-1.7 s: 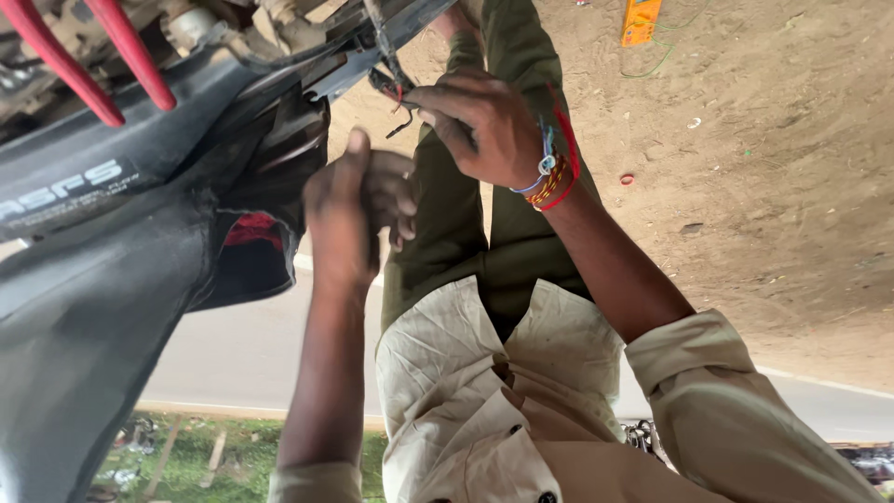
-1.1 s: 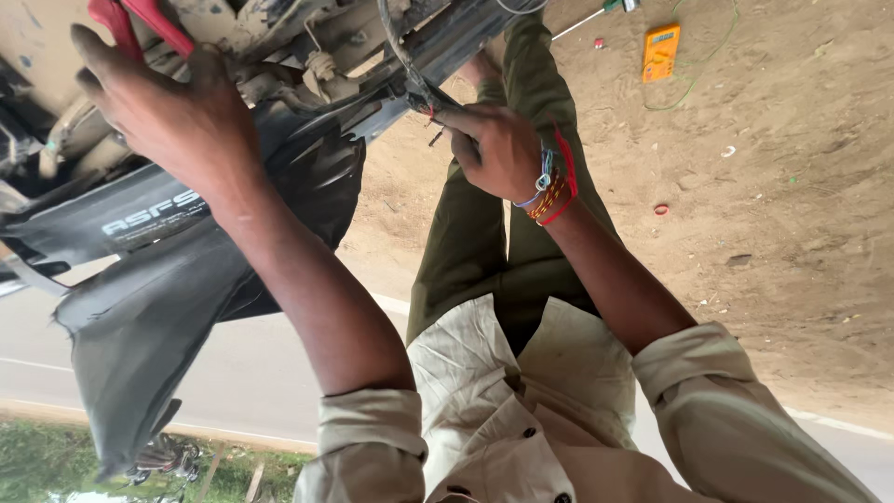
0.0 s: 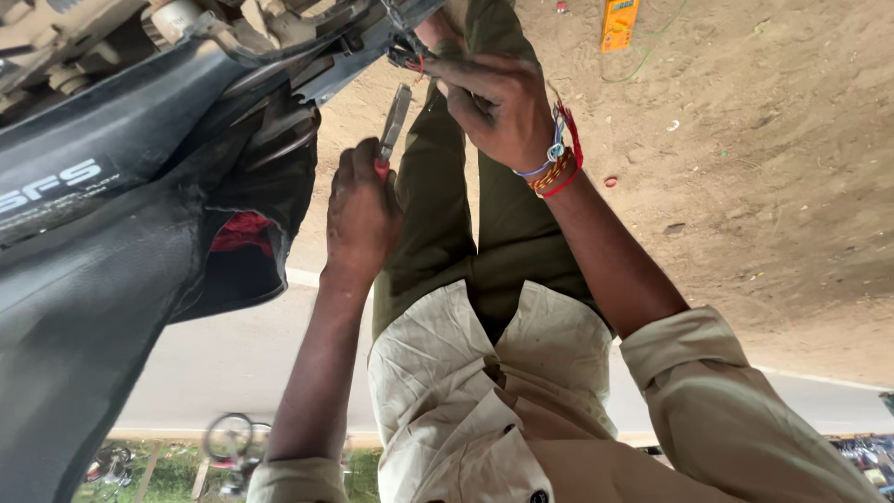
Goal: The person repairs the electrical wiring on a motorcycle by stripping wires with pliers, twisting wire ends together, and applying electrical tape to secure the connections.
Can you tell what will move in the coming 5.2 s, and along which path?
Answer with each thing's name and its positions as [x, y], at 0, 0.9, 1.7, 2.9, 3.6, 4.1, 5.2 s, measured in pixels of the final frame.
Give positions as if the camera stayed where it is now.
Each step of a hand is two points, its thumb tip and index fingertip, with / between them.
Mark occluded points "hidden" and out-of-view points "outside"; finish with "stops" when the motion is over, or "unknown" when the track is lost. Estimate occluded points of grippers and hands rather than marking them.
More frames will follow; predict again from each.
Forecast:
red-handled pliers: [388, 147] [422, 186] [395, 160] [398, 165] [351, 164] outside outside
wiring harness with red and black wires: [415, 56] [395, 80] [400, 79] [399, 88] [395, 64] [392, 71] [423, 37]
left hand: [389, 173]/[376, 144] [432, 180]/[461, 195] [407, 184]/[375, 146] [422, 174]/[412, 179] [364, 239]/[341, 158] outside [419, 52]/[432, 71]
right hand: [460, 86]/[431, 61] [446, 101]/[415, 88] [444, 104]/[412, 79] [442, 101]/[410, 86] [437, 96]/[409, 70] [439, 100]/[406, 76] [448, 79]/[433, 95]

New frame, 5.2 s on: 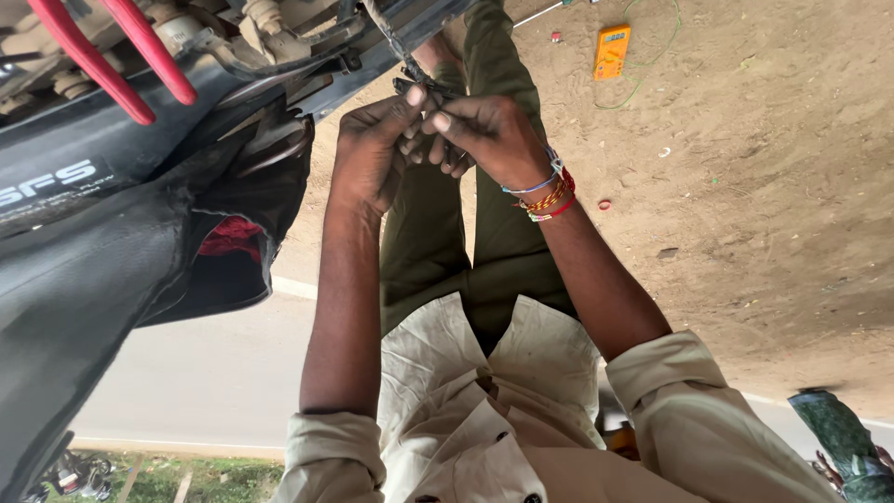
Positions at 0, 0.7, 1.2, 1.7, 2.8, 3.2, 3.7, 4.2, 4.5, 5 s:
wiring harness with red and black wires: [418, 84] [418, 89] [404, 136] [408, 137] [399, 58] [399, 58] [392, 66] [404, 67] [409, 80] [399, 82]
left hand: [414, 97]/[426, 112] [413, 100]/[427, 110] [403, 145]/[406, 137] [405, 139]/[405, 136] [418, 122]/[420, 117] [425, 121]/[424, 121] [396, 116]/[380, 101] [400, 109]/[400, 113] [401, 99]/[409, 99] [394, 107]/[397, 99]
right hand: [440, 119]/[428, 132] [451, 140]/[443, 132] outside outside [433, 135]/[427, 109] [458, 138]/[444, 124] [442, 116]/[420, 113] [428, 113]/[418, 111] [429, 129]/[421, 128] [427, 109]/[432, 102]

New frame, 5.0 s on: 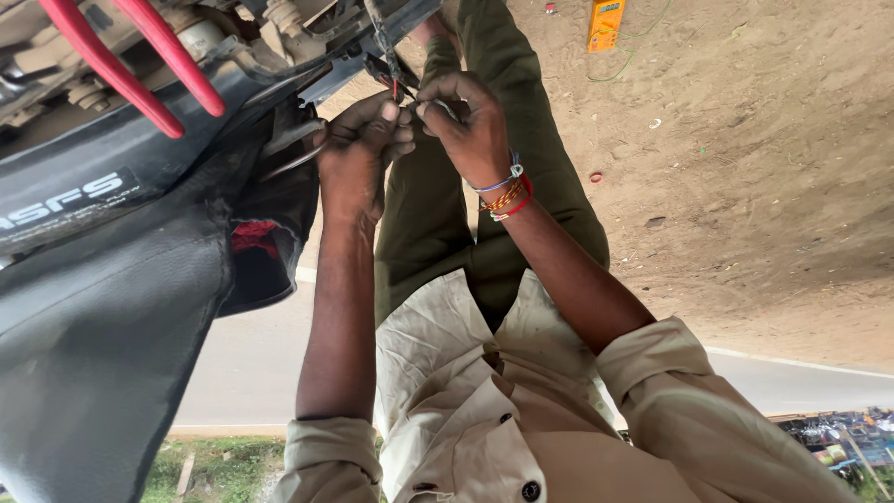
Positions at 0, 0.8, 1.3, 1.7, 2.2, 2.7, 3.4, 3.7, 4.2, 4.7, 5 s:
black electrical tape roll: [444, 109] [444, 106] [429, 121] [412, 115] [358, 96] [371, 104] [412, 130] [423, 121] [422, 120] [370, 125] [366, 121]
wiring harness with red and black wires: [394, 80] [403, 88] [400, 91] [394, 86] [384, 71] [381, 79] [398, 93] [403, 90] [395, 94] [382, 94] [371, 77]
left hand: [390, 106]/[391, 97] [400, 112]/[399, 113] [395, 137]/[397, 109] [392, 129]/[390, 115] [389, 126]/[378, 126] [367, 125]/[380, 137] [371, 125]/[384, 129] [387, 134]/[392, 137] [390, 140]/[381, 142] [391, 139]/[386, 137] [393, 137]/[404, 137]
right hand: [422, 106]/[427, 99] [420, 110]/[434, 78] [420, 102]/[430, 103] [425, 145]/[409, 107] [381, 90]/[410, 74] [403, 127]/[404, 87] [414, 171]/[426, 129] [425, 150]/[430, 113] [436, 141]/[433, 102] [409, 131]/[405, 87] [370, 113]/[384, 98]

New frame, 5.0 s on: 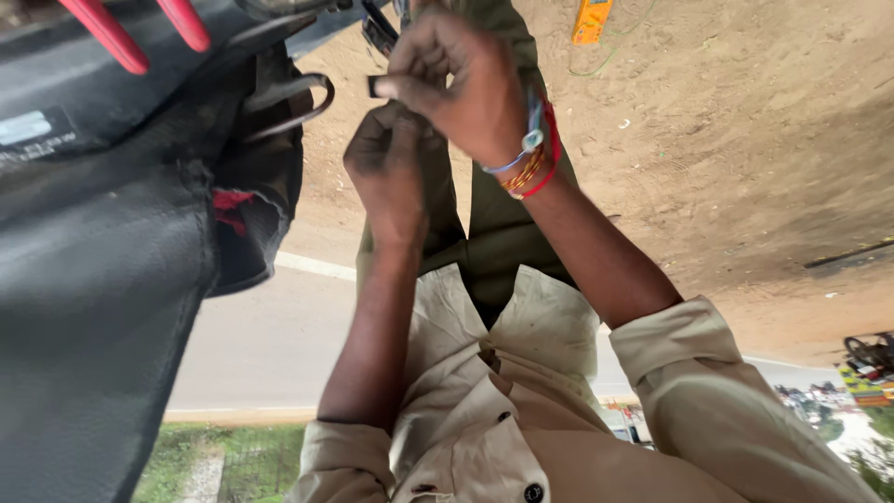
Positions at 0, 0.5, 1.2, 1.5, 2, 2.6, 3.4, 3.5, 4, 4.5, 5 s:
black electrical tape roll: [383, 87] [391, 92] [421, 102] [437, 98] [451, 86] [448, 90] [402, 60] [397, 70] [428, 111] [447, 96] [387, 74]
wiring harness with red and black wires: [391, 35] [395, 60] [405, 58] [421, 55] [428, 53] [417, 68] [413, 28] [413, 23] [417, 72] [418, 71] [421, 58]
left hand: [408, 107]/[420, 108] [372, 105]/[383, 116] [374, 101]/[382, 94] [410, 97]/[409, 76] [414, 94]/[409, 92] [403, 107]/[394, 109] [411, 118]/[397, 105] [410, 111]/[398, 113] [391, 104]/[391, 110] [396, 109]/[385, 116] [410, 115]/[397, 123]
right hand: [388, 78]/[407, 62] [421, 143]/[434, 80] [423, 128]/[435, 85] [439, 126]/[445, 85] [446, 107]/[457, 83] [448, 101]/[455, 81] [383, 71]/[408, 24] [410, 56]/[439, 32] [423, 141]/[447, 88] [461, 113]/[468, 82] [435, 100]/[430, 73]

